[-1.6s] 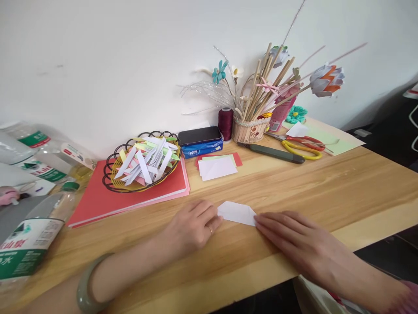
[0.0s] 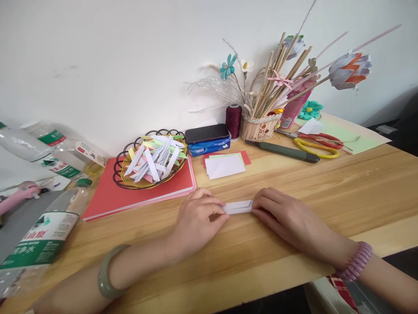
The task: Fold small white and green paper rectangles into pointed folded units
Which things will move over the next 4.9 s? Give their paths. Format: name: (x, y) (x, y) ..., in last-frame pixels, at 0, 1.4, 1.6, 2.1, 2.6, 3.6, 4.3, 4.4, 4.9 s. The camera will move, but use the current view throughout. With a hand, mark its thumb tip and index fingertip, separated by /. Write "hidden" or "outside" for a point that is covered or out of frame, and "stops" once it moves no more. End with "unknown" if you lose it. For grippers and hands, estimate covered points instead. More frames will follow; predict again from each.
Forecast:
left hand: (227, 213)/(229, 217) (223, 208)/(221, 215) (223, 208)/(221, 214) (226, 207)/(229, 207) (228, 214)/(230, 219) (227, 222)/(234, 219) (226, 228)/(232, 218) (225, 228)/(232, 220) (226, 232)/(235, 222)
right hand: (256, 207)/(254, 214) (250, 204)/(254, 212) (251, 205)/(254, 213) (253, 199)/(256, 204) (261, 233)/(237, 217) (259, 234)/(235, 216) (246, 246)/(229, 212) (249, 243)/(231, 212) (256, 226)/(242, 199)

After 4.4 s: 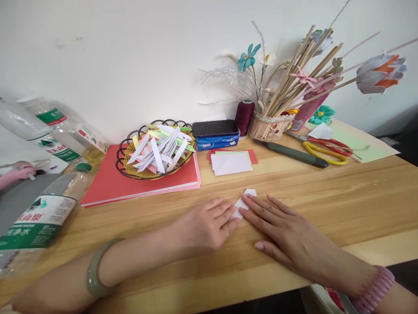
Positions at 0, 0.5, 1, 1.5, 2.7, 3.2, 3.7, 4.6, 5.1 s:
left hand: (231, 226)/(237, 218) (231, 230)/(240, 221) (236, 220)/(245, 215) (228, 223)/(246, 222) (235, 228)/(242, 220) (247, 226)/(239, 222) (240, 216)/(236, 219) (228, 207)/(242, 203) (229, 217)/(237, 212)
right hand: (253, 243)/(237, 210) (261, 227)/(249, 198) (255, 195)/(254, 198) (255, 192)/(259, 198) (262, 234)/(245, 200) (255, 237)/(243, 208) (249, 206)/(249, 212) (245, 200)/(247, 202) (254, 193)/(261, 197)

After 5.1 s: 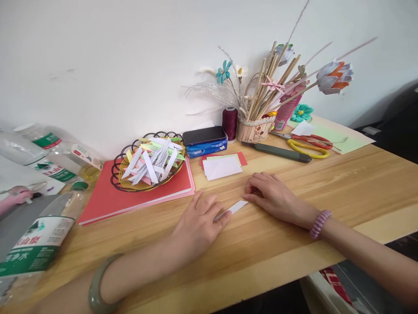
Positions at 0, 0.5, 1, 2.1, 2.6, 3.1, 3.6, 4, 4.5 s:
white folded paper strip: (234, 208) (225, 209) (228, 209) (221, 204) (220, 200) (222, 199) (219, 203) (212, 218) (212, 213)
left hand: (222, 220)/(230, 214) (221, 217)/(229, 208) (215, 229)/(223, 218) (215, 206)/(218, 206) (213, 204)/(214, 203) (223, 206)/(227, 213) (228, 207)/(230, 218) (232, 205)/(228, 219) (231, 204)/(226, 214)
right hand: (245, 194)/(251, 197) (245, 232)/(228, 206) (250, 227)/(233, 201) (230, 198)/(230, 204) (228, 201)/(223, 203) (222, 192)/(223, 195) (220, 192)/(227, 200) (218, 197)/(222, 205) (223, 188)/(226, 199)

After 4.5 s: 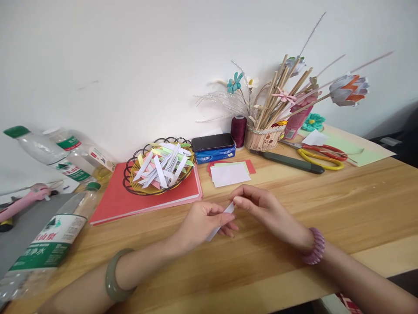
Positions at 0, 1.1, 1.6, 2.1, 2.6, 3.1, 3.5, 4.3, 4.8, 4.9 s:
white folded paper strip: (221, 222) (233, 197) (229, 137) hidden hidden hidden hidden hidden hidden hidden
white paper rectangle: (231, 174) (231, 174) (231, 174) (227, 174) (234, 163) (236, 213) stops
left hand: (240, 214)/(234, 224) (229, 202)/(226, 214) (226, 201)/(225, 213) (226, 202)/(225, 214) (225, 209)/(225, 224) (230, 226)/(230, 225) (224, 217)/(228, 221) (219, 214)/(220, 213) (216, 213)/(220, 215) (220, 213)/(223, 214)
right hand: (233, 197)/(234, 208) (243, 184)/(247, 196) (262, 140)/(248, 133) (233, 180)/(226, 169) (249, 167)/(242, 166) (247, 223)/(236, 223) (252, 206)/(255, 211) (254, 206)/(257, 208) (254, 206)/(256, 213) (255, 206)/(256, 214)

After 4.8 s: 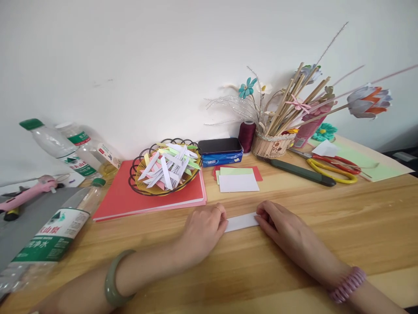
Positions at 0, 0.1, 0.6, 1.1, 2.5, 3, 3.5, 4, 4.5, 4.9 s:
white paper rectangle: (241, 222) (241, 222) (245, 221) (240, 222) (238, 214) (242, 209) (245, 211) (246, 210) (248, 209) (248, 209)
left hand: (220, 220)/(224, 221) (224, 220)/(227, 221) (228, 232)/(236, 221) (223, 254)/(224, 232) (223, 219)/(222, 211) (228, 212)/(224, 209) (230, 213)/(226, 216) (229, 210)/(224, 218) (228, 212)/(226, 217) (228, 213)/(226, 215)
right hand: (261, 216)/(263, 223) (262, 215)/(262, 224) (245, 265)/(238, 230) (248, 261)/(240, 229) (250, 208)/(254, 214) (257, 204)/(257, 209) (263, 204)/(264, 208) (265, 204)/(265, 207) (267, 202)/(263, 192) (267, 202)/(262, 189)

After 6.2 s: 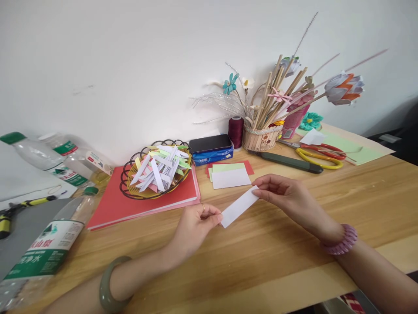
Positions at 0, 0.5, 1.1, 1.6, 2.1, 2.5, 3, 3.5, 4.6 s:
white paper rectangle: (239, 206) (238, 215) (237, 216) (238, 211) (237, 211) (237, 214) (236, 213) (238, 215) (243, 216)
left hand: (223, 215)/(223, 221) (221, 224)/(221, 227) (226, 224)/(230, 212) (226, 224)/(223, 216) (222, 221)/(223, 216) (221, 223)/(224, 221) (217, 216)/(226, 218) (217, 217)/(227, 222) (228, 230)/(227, 230)
right hand: (253, 189)/(252, 187) (250, 198)/(245, 198) (250, 197)/(244, 193) (251, 193)/(248, 189) (245, 221)/(236, 219) (237, 231)/(236, 232) (235, 233)/(231, 229) (237, 233)/(237, 234) (252, 276)/(234, 230)

